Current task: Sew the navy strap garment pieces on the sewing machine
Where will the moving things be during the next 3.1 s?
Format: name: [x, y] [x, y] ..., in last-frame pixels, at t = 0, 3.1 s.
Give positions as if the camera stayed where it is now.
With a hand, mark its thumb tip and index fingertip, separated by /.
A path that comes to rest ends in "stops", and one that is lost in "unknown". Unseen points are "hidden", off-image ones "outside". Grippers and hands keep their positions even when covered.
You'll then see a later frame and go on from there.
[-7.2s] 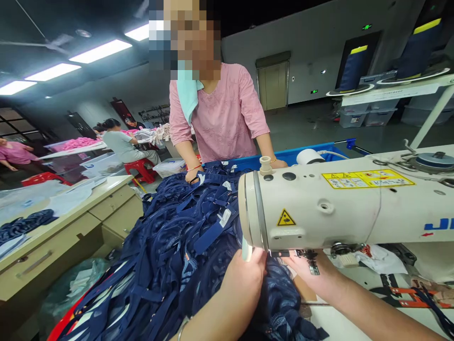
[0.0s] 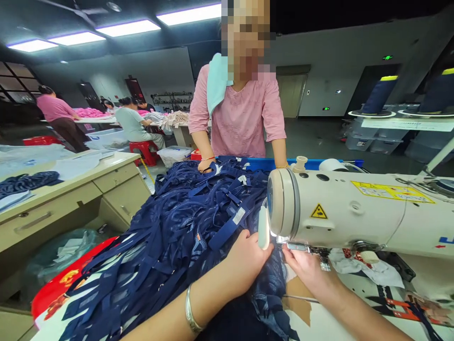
navy strap garment piece: [268, 289] [263, 303]
left hand: [263, 260]/[273, 252] [280, 267]/[280, 266]

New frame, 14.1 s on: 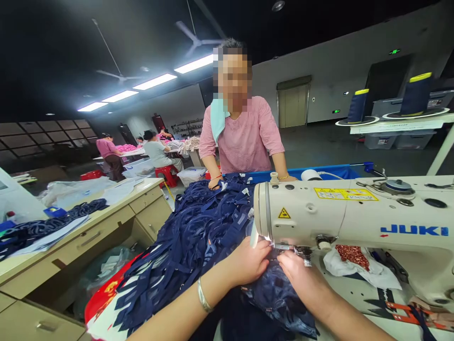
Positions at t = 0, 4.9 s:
right hand: [289, 262]/[279, 265] [287, 258]/[290, 267]

